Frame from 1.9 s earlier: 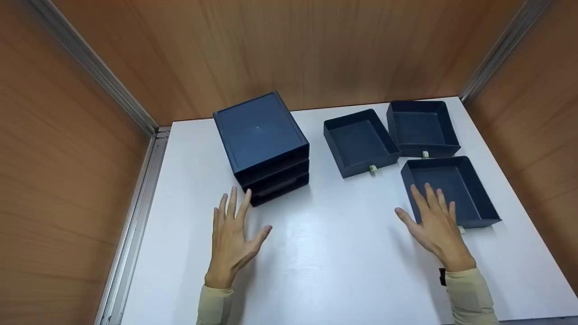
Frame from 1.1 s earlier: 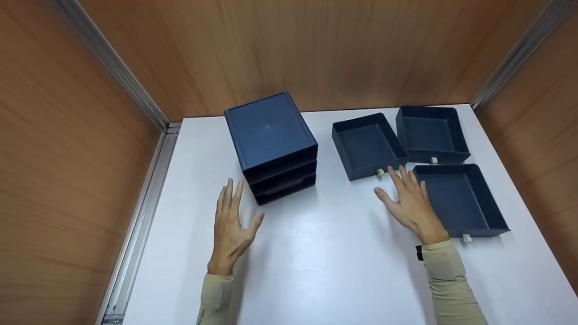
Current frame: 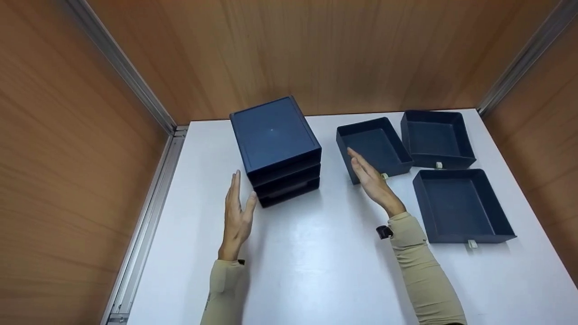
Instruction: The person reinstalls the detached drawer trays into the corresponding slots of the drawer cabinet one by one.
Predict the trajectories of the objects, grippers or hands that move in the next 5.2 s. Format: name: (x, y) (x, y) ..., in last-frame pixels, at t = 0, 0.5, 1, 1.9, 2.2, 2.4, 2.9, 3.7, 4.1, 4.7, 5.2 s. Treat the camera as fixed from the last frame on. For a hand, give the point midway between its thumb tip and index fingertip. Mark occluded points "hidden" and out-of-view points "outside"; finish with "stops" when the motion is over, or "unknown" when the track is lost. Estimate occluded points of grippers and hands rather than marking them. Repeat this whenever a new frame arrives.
dark blue drawer cabinet: (277, 151) (277, 151) (277, 151) (278, 151) (277, 151) (277, 151) (280, 152) (283, 163) stops
left hand: (241, 182) (240, 175) (239, 171) (240, 169) (240, 169) (240, 169) (243, 170) (252, 189) (246, 176) (252, 174) (252, 175)
right hand: (347, 154) (330, 150) (317, 147) (316, 148) (316, 148) (314, 149) (317, 152) (325, 159) stops

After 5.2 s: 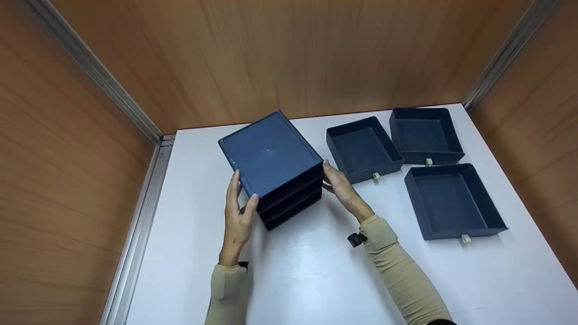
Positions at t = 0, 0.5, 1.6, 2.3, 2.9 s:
right hand: (316, 162) (323, 159) (354, 162) (363, 172) (361, 172)

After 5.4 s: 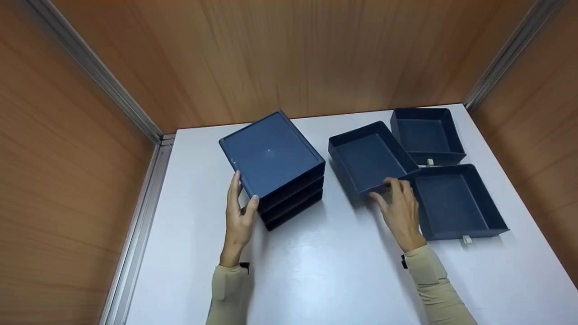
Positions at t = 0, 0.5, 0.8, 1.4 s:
dark blue drawer tray: (373, 160) (374, 170) (376, 178) (379, 187)
right hand: (373, 188) (379, 203) (385, 213) (392, 226)

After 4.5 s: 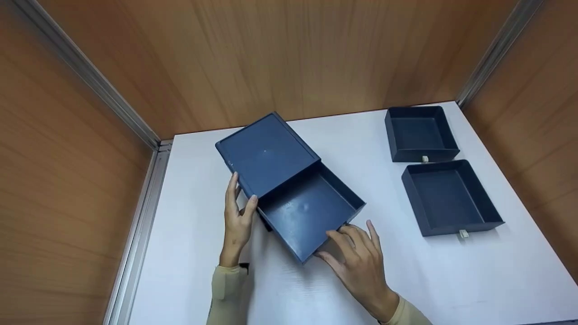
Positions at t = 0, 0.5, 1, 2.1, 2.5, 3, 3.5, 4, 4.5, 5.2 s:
dark blue drawer tray: (306, 209) (301, 202) (295, 196) (292, 192) (291, 192) (290, 188) (289, 186) (289, 186) (289, 185) (291, 175)
right hand: (318, 245) (306, 235) (296, 222) (293, 224) (288, 223) (281, 213) (279, 210) (279, 210) (281, 208) (300, 199)

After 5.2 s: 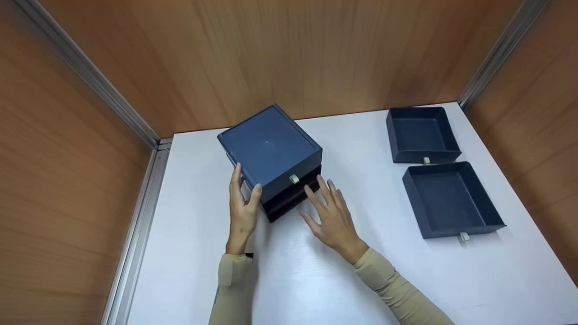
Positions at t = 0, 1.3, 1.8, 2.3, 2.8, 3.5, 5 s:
right hand: (300, 200) (348, 185) (372, 184) (412, 196) (435, 203) (452, 222) (449, 232)

